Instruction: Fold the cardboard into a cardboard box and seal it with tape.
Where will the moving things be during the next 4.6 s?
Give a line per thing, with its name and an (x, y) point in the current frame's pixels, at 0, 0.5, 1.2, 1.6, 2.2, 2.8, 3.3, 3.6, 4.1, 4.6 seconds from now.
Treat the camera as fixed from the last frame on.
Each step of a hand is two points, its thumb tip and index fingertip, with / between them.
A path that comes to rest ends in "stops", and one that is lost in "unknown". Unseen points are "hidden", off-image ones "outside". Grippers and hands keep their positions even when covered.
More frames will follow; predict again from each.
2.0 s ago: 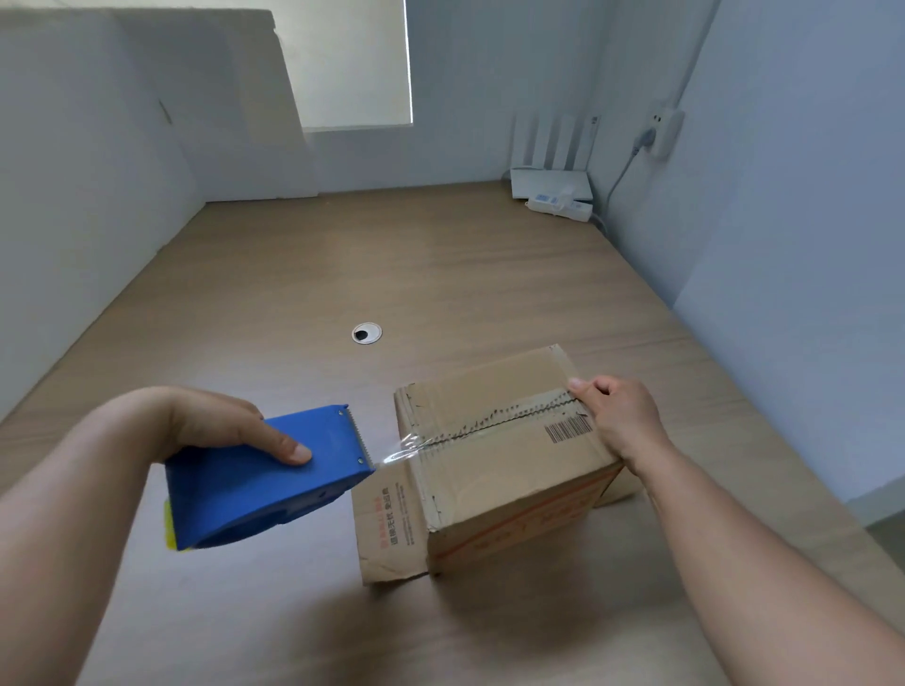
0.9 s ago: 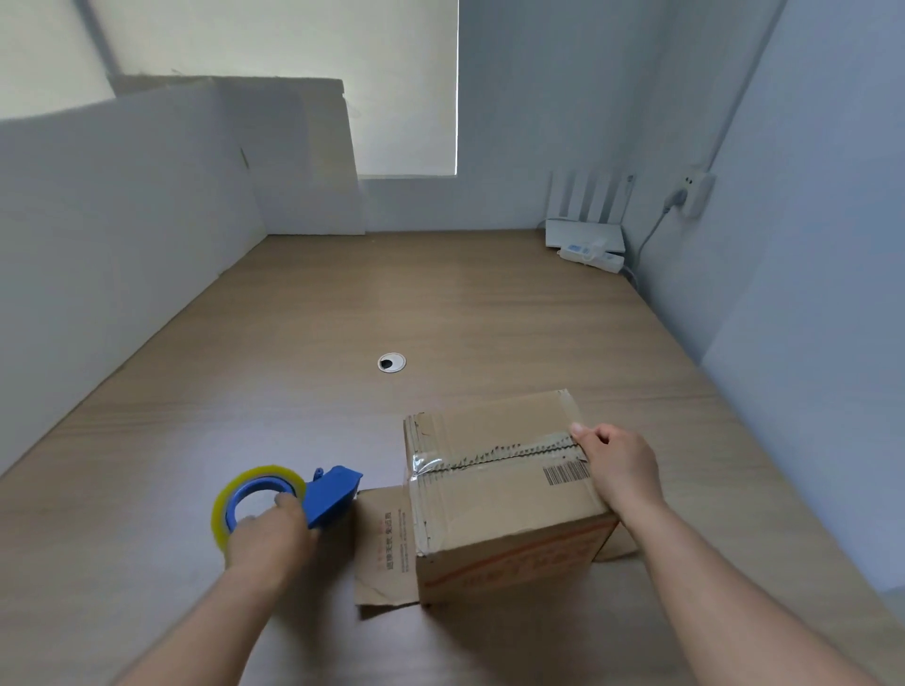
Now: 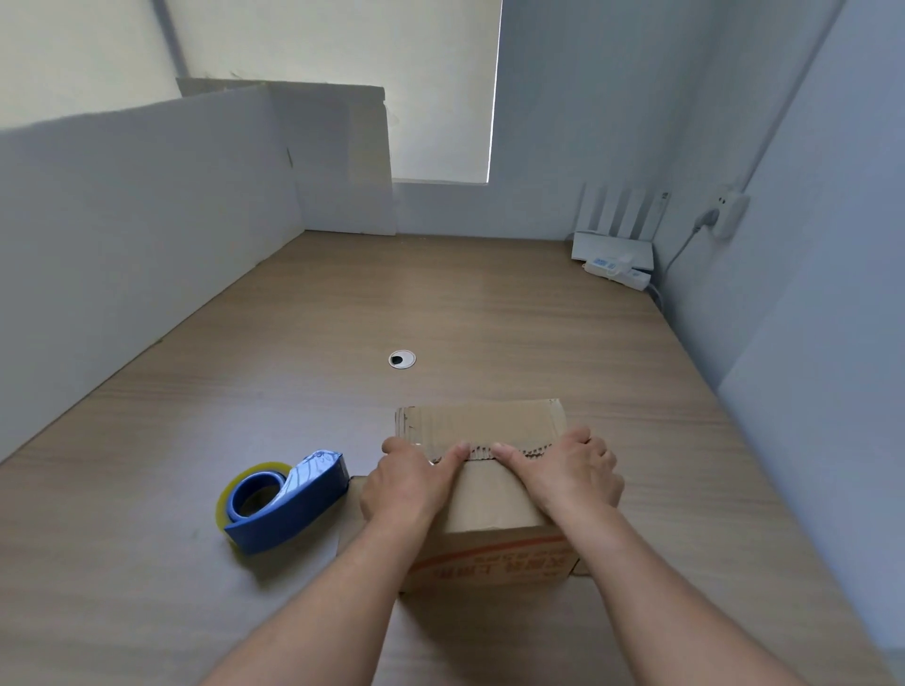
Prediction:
brown cardboard box with red print: (484, 495) (491, 502) (505, 495) (557, 512) (542, 494) (475, 490) (446, 472) (464, 475) (504, 500) (504, 500)
blue tape dispenser with yellowish tape roll: (283, 501) (283, 501) (283, 501) (283, 501) (283, 501) (283, 501) (271, 500) (310, 488) (415, 462) (435, 466)
left hand: (461, 439)/(395, 451) (437, 432)/(398, 451) (390, 444)/(400, 461) (511, 532)/(421, 441) (536, 508)/(443, 453) (408, 494)/(374, 446) (303, 519)/(270, 511) (329, 502)/(310, 481) (426, 476)/(424, 455) (444, 481)/(433, 466)
right hand: (496, 440)/(576, 437) (545, 426)/(568, 447) (537, 426)/(565, 431) (527, 412)/(537, 398) (501, 476)/(542, 419) (494, 493)/(496, 454) (498, 501)/(495, 472) (493, 502)/(492, 469) (483, 438)/(484, 412) (528, 421)/(527, 436)

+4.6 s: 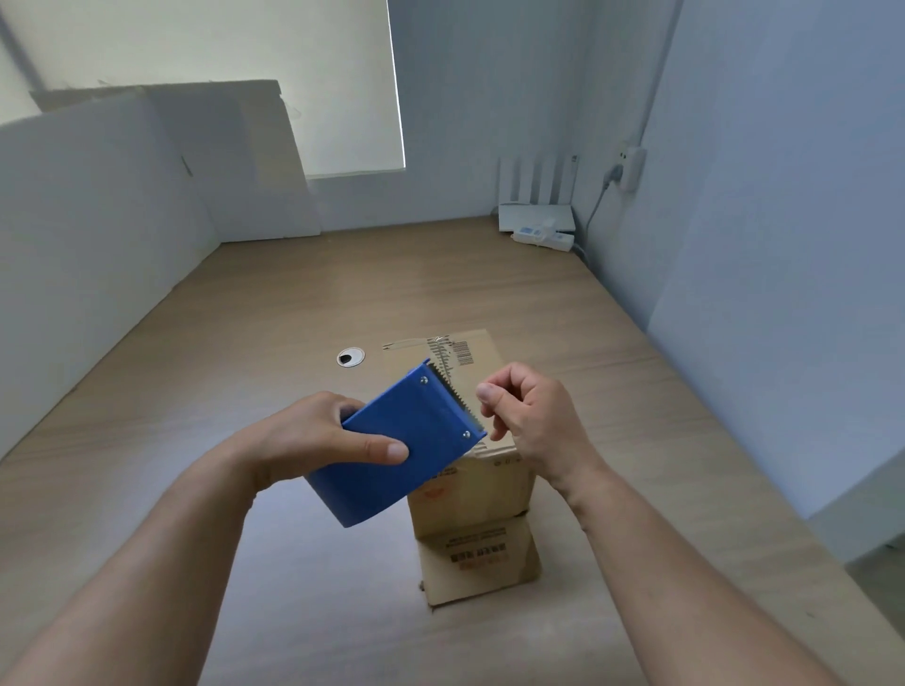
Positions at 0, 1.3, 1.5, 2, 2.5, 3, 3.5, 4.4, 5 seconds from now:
brown cardboard box with red print: (470, 470) (470, 470) (470, 470) (404, 427) (387, 448) (400, 492) (408, 470) (453, 429) (458, 431)
blue tape dispenser with yellowish tape roll: (396, 446) (335, 483) (337, 482) (286, 488) (307, 495) (195, 508) (274, 547) (266, 562) (266, 562)
left hand: (404, 455)/(396, 448) (361, 479)/(342, 487) (367, 477)/(344, 485) (315, 475)/(302, 494) (344, 470)/(308, 485) (287, 495)/(277, 495) (298, 542)/(273, 535) (380, 427)/(392, 437) (409, 444)/(409, 415)
right hand: (479, 386)/(480, 400) (540, 446)/(556, 458) (561, 430)/(565, 456) (525, 420)/(534, 445) (522, 418)/(533, 444) (515, 416)/(524, 442) (506, 409)/(521, 434) (505, 400)/(520, 426) (506, 436)/(512, 441)

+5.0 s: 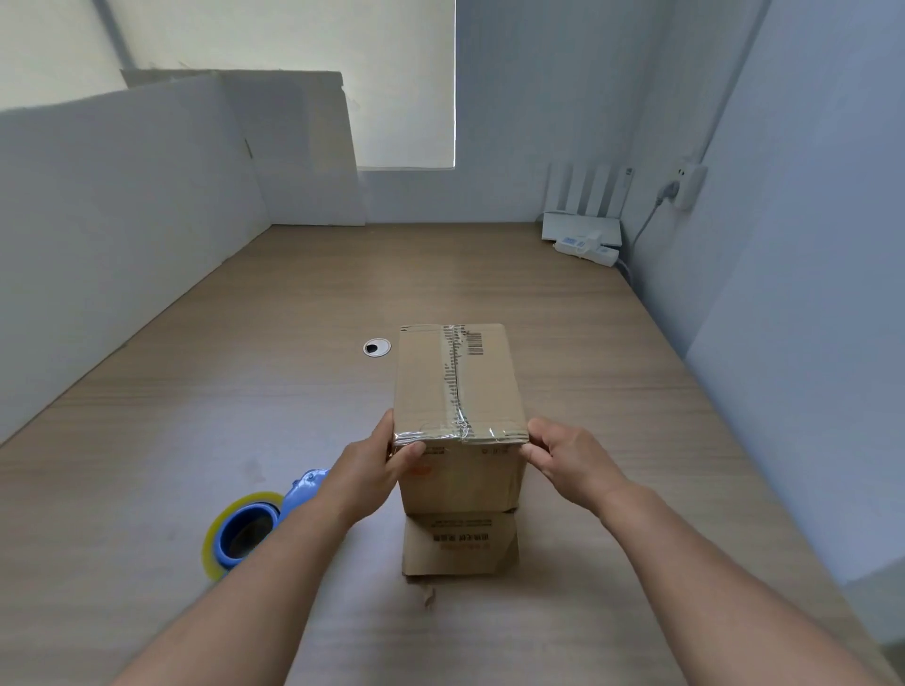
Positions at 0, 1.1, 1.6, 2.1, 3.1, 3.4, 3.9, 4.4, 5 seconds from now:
brown cardboard box with red print: (458, 431) (456, 430) (455, 431) (468, 439) (484, 425) (489, 423) (491, 428) (470, 440) (473, 446)
blue tape dispenser with yellowish tape roll: (263, 526) (263, 526) (263, 526) (263, 526) (263, 526) (263, 526) (263, 526) (274, 530) (326, 465)
left hand: (418, 440)/(423, 412) (397, 448)/(404, 440) (390, 448)/(402, 454) (412, 451)/(425, 440) (447, 424)/(367, 417) (468, 437)/(394, 412) (467, 439)/(437, 408) (338, 515)/(293, 508) (336, 484)/(325, 470)
right hand: (518, 446)/(523, 452) (526, 449)/(532, 454) (528, 441)/(536, 458) (502, 423)/(541, 403) (543, 406)/(564, 434) (512, 400)/(563, 377) (522, 404)/(551, 373) (507, 416)/(541, 382) (506, 401)/(530, 369)

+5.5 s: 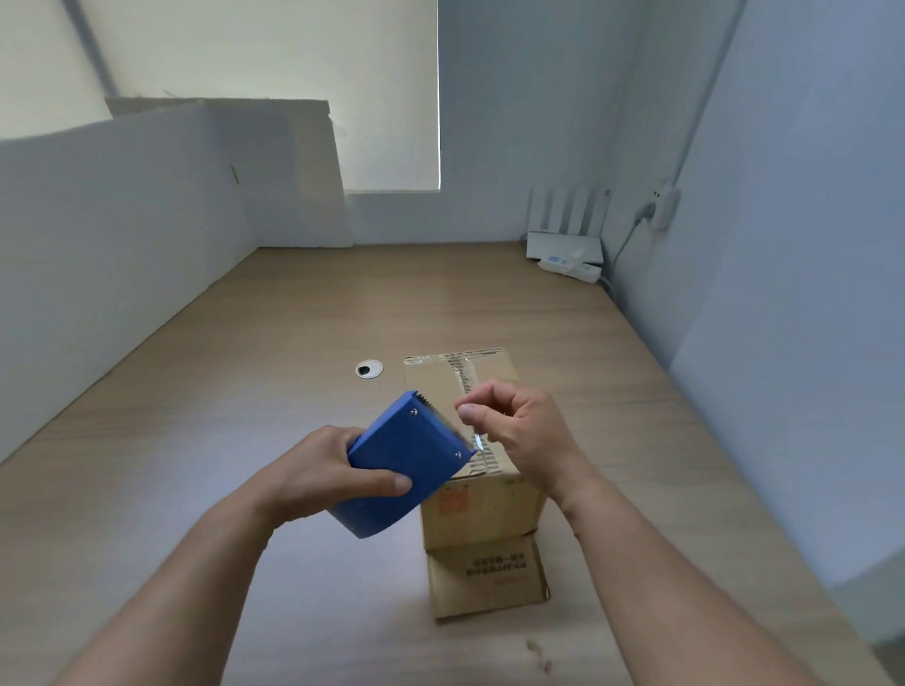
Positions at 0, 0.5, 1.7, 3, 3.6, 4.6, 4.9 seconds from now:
brown cardboard box with red print: (478, 478) (478, 478) (473, 457) (464, 464) (478, 458) (476, 458) (454, 450)
blue tape dispenser with yellowish tape roll: (400, 464) (284, 483) (338, 497) (305, 527) (291, 538) stops
left hand: (409, 478)/(402, 463) (317, 486)/(299, 486) (380, 488)/(343, 499) (329, 530)/(308, 512) (442, 451)/(403, 446) (431, 475)/(428, 451) (397, 462)/(387, 441)
right hand: (460, 411)/(456, 413) (575, 422)/(573, 438) (545, 440)/(549, 465) (542, 441)/(548, 462) (498, 450)/(548, 458) (537, 467)/(556, 472) (534, 477)/(535, 454)

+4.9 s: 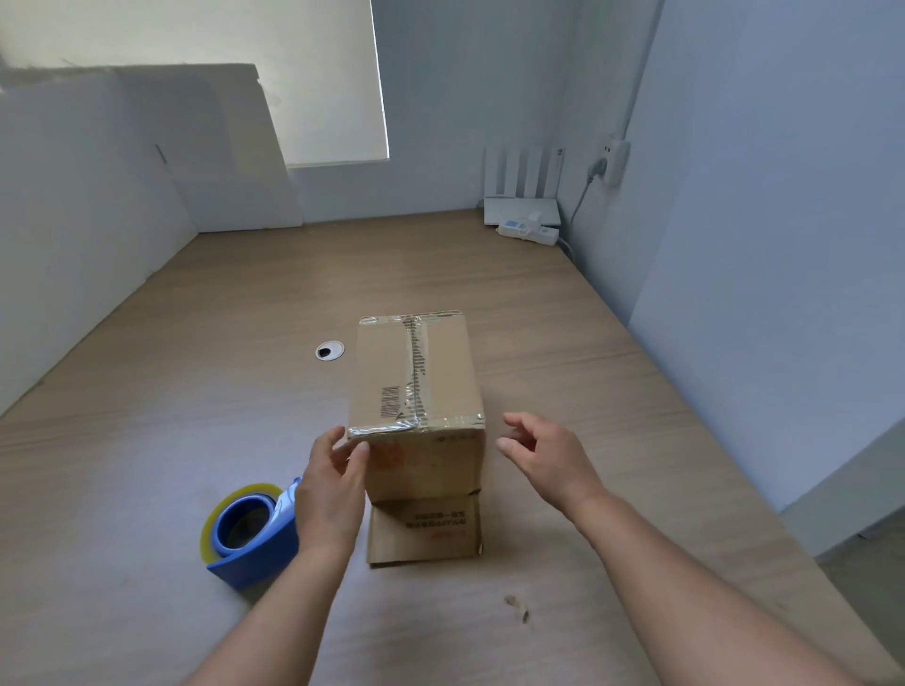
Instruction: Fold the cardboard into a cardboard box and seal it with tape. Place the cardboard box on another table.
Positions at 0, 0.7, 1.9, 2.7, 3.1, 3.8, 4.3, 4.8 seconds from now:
brown cardboard box with red print: (417, 421) (423, 422) (435, 418) (451, 306) (460, 430) (447, 427) (312, 426) outside
left hand: (359, 440)/(348, 420) (358, 444)/(366, 454) (400, 425)/(385, 401) (308, 274)/(375, 318) (378, 362)/(406, 423) (422, 434)/(397, 441) (198, 493)/(232, 508) outside
right hand: (500, 440)/(500, 417) (503, 440)/(487, 439) (461, 409)/(497, 383) (577, 267)/(517, 310) (504, 363)/(502, 413) (534, 386)/(529, 404) (396, 352)/(410, 372) (131, 653)/(147, 661)

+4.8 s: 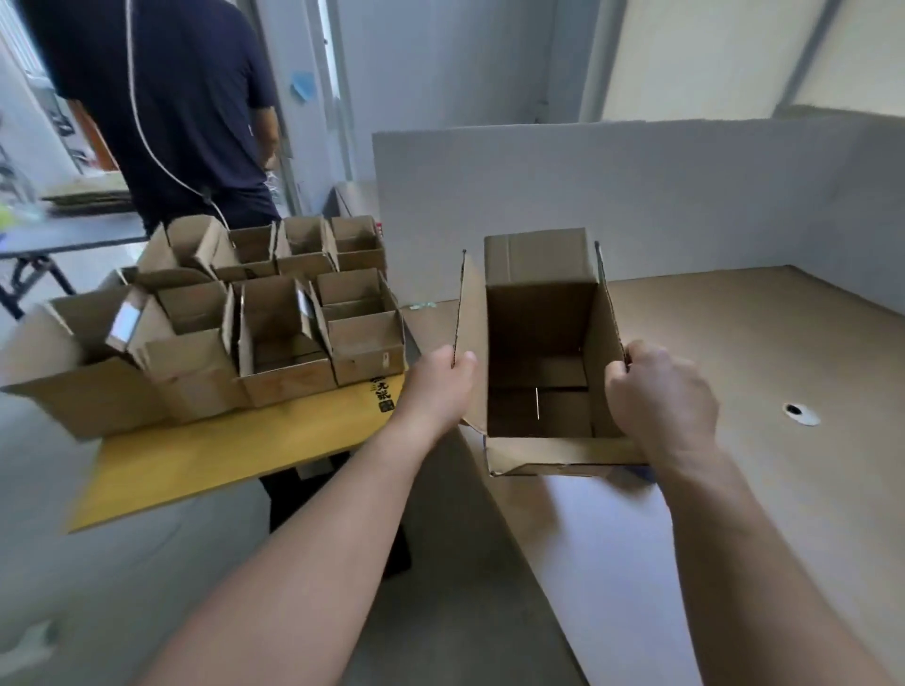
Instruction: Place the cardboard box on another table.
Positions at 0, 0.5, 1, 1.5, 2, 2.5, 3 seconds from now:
brown cardboard box with red print: (542, 361) (313, 442) (65, 526) (94, 416) (141, 403) stops
left hand: (468, 348)/(467, 378) (234, 431)/(214, 468) outside (76, 467)/(101, 458) (80, 393)/(30, 413) (43, 437)/outside (58, 442)/(53, 429)
right hand: (628, 363)/(625, 373) (400, 420)/(398, 429) (165, 462)/(167, 472) (171, 346)/(183, 318) (237, 360)/(244, 352) (233, 388)/(242, 364) (214, 409)/(222, 389)

